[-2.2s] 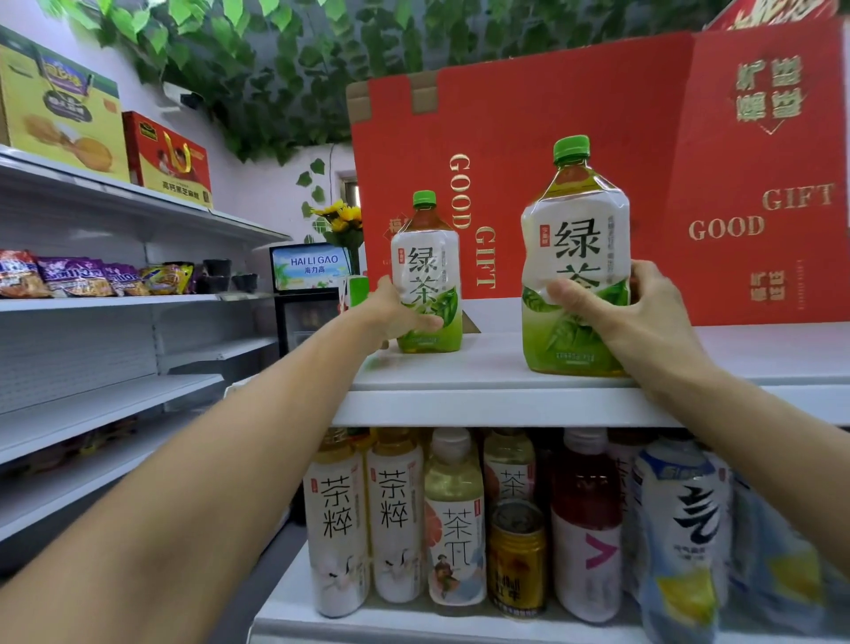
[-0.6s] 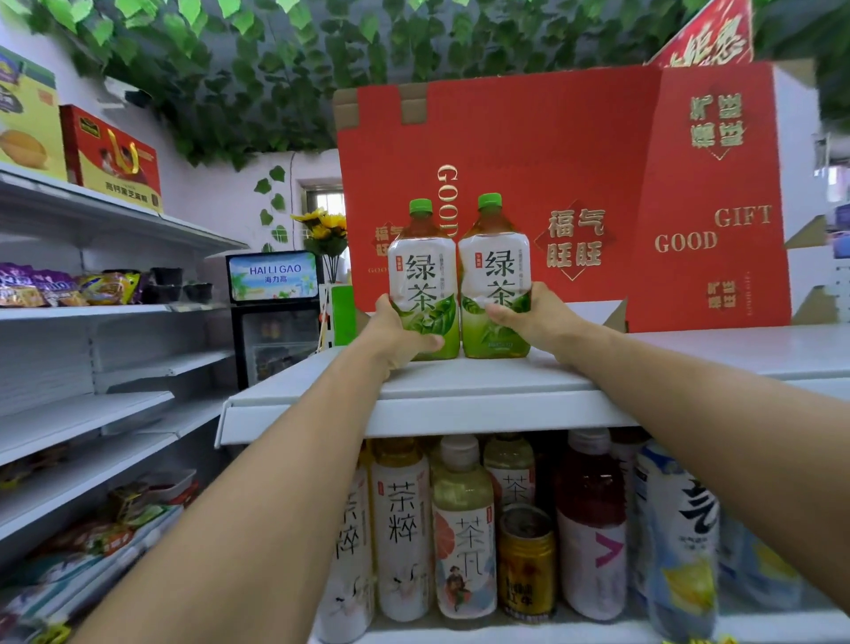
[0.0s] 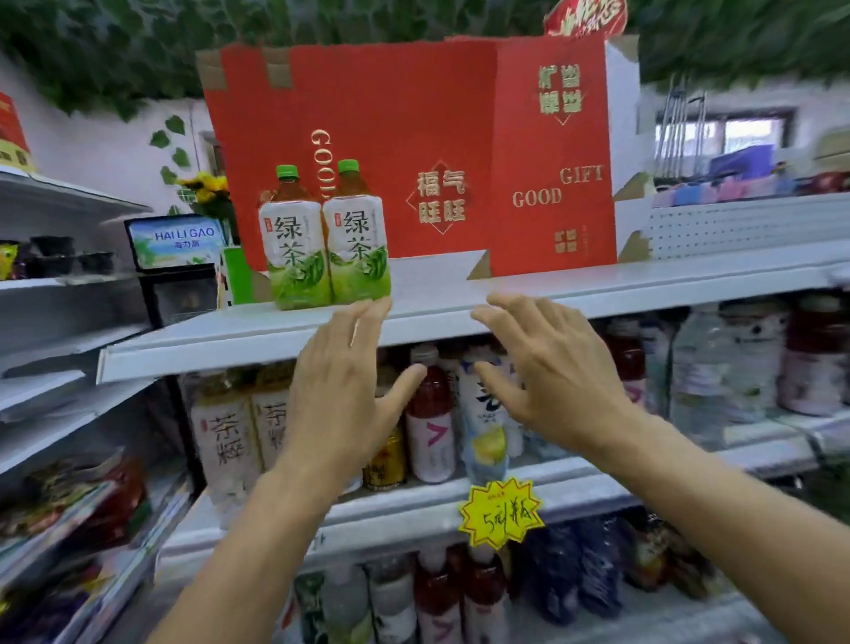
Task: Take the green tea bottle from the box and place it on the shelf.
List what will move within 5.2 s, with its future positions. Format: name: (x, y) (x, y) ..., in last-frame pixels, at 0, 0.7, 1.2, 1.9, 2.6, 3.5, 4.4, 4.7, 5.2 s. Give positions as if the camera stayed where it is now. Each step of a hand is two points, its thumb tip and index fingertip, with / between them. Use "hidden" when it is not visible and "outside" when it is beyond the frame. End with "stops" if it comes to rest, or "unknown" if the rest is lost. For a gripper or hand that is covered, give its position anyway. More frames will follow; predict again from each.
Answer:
left hand: (420, 366)/(385, 300) outside outside outside outside outside outside outside outside
right hand: (482, 364)/(484, 320) outside outside outside outside outside outside outside outside

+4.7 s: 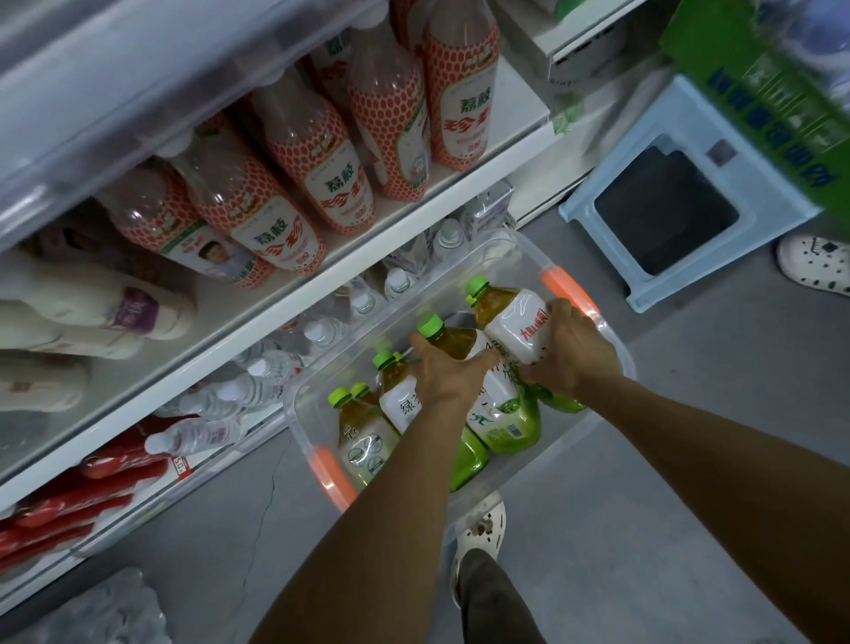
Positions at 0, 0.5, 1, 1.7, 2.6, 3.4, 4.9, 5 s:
white-label green tea bottle: (489, 389) (432, 396) outside hidden hidden hidden hidden hidden
white-label green tea bottle: (525, 335) (535, 343) outside hidden hidden hidden hidden hidden
left hand: (500, 350)/(420, 331) (421, 370)/(376, 337) unknown
right hand: (513, 373)/(549, 309) (527, 369)/(543, 308) outside unknown

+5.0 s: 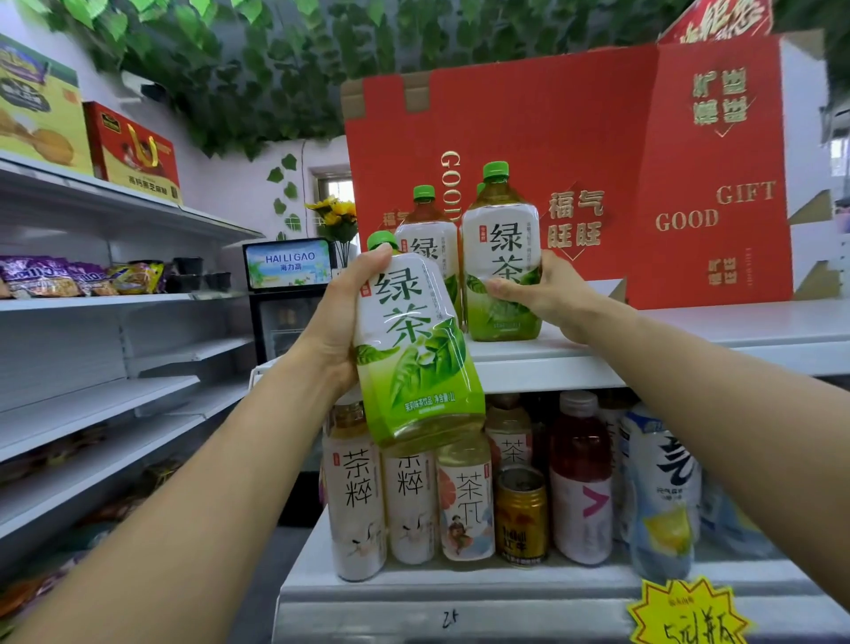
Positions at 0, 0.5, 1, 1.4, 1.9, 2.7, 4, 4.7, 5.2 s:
white-label green tea bottle: (412, 345) (415, 347) (420, 348) (414, 350) (399, 257) (417, 265) hidden hidden hidden
left hand: (397, 252)/(422, 269) (397, 253)/(424, 270) (402, 252)/(431, 270) (400, 255)/(428, 270) (404, 179)/(367, 182) (449, 318)/(378, 259) unknown
right hand: (487, 288)/(488, 267) (477, 289)/(498, 270) (475, 290)/(504, 275) (480, 307)/(519, 287) (444, 305)/(441, 274) (446, 326)/(449, 292) unknown

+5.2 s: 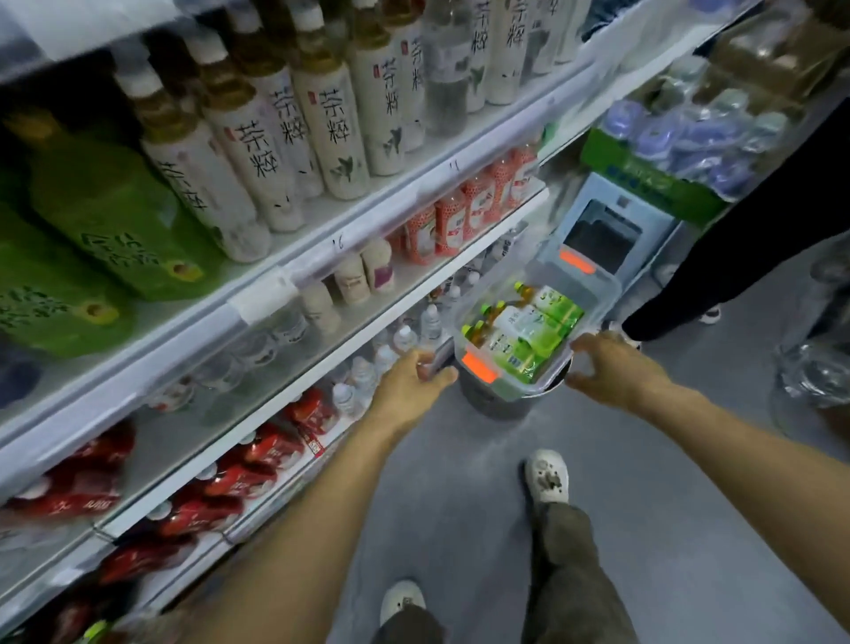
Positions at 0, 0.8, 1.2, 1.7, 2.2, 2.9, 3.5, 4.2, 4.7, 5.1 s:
white-label green tea bottle: (518, 332) (515, 324) (515, 318) (537, 312) (531, 332) outside hidden hidden hidden hidden
green-label low-sugar tea bottle: (507, 353) (502, 341) (504, 337) (515, 336) (503, 376) hidden hidden hidden hidden hidden
left hand: (453, 367)/(438, 358) (520, 344)/(483, 353) (520, 331)/(466, 344) (525, 329)/(480, 337) (505, 378)/(460, 374) unknown
right hand: (563, 377)/(570, 348) (524, 343)/(524, 307) (525, 342)/(525, 299) (539, 328)/(541, 302) (541, 344)/(519, 326) unknown

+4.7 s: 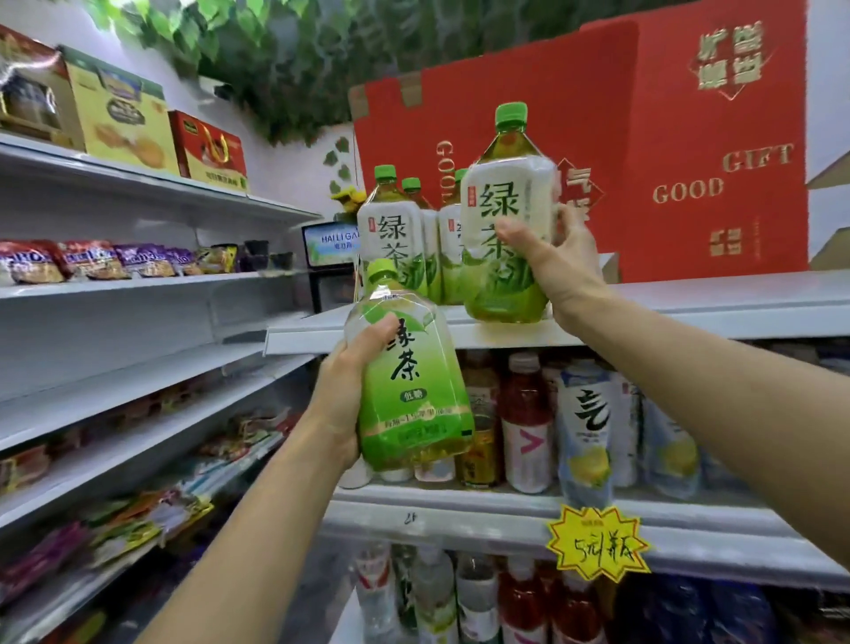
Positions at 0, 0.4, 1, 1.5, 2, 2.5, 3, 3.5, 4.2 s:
white-label green tea bottle: (507, 226) (476, 239) (466, 240) (468, 237) (468, 237) (468, 237) (468, 237) (468, 237) hidden
green-label low-sugar tea bottle: (405, 374) (385, 346) (406, 336) (524, 270) (604, 226) (576, 232) (571, 233) (629, 246) hidden
left hand: (402, 328)/(406, 332) (376, 306)/(393, 311) (396, 297)/(410, 304) (518, 228)/(496, 227) (562, 271)/(561, 222) (559, 279)/(531, 244) (556, 273)/(538, 249) (781, 413)/(724, 351) unknown
right hand: (496, 224)/(523, 214) (465, 235)/(492, 227) (451, 241)/(491, 239) (506, 285)/(512, 256) (579, 239)/(619, 213) (549, 241)/(567, 239) (586, 267)/(595, 246) (849, 424)/outside unknown

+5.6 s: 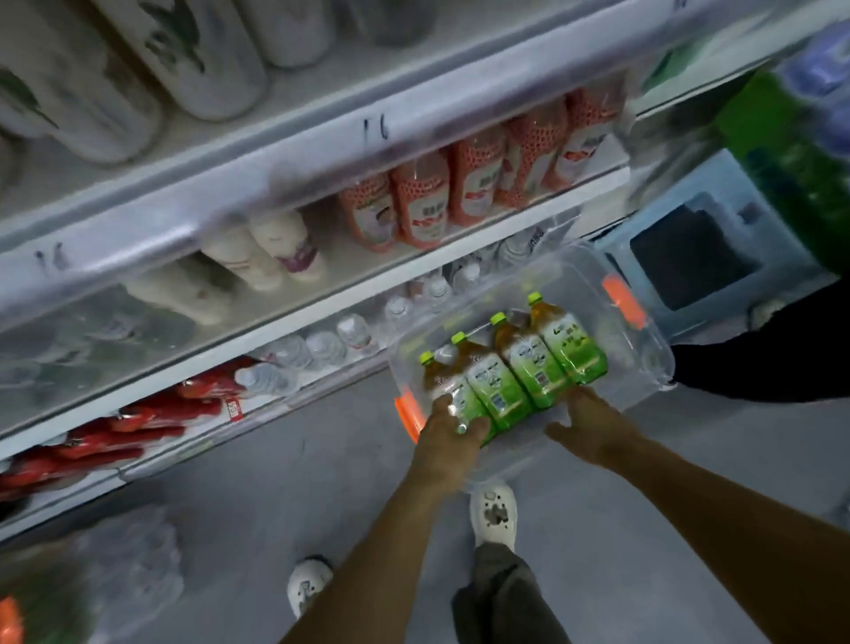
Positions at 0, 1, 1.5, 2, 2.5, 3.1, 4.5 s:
green-label low-sugar tea bottle: (456, 394) (455, 396) (458, 395) (465, 399) (432, 404) outside hidden
green-label low-sugar tea bottle: (530, 361) (519, 348) (530, 344) (547, 350) (534, 378) outside hidden
left hand: (485, 416)/(451, 396) (475, 392)/(423, 371) (481, 397)/(426, 369) (487, 393)/(421, 369) (443, 410)/(406, 384) outside unknown
right hand: (543, 425)/(558, 396) (515, 378)/(539, 328) (519, 369)/(549, 317) (533, 369)/(566, 329) (524, 380)/(540, 345) outside unknown

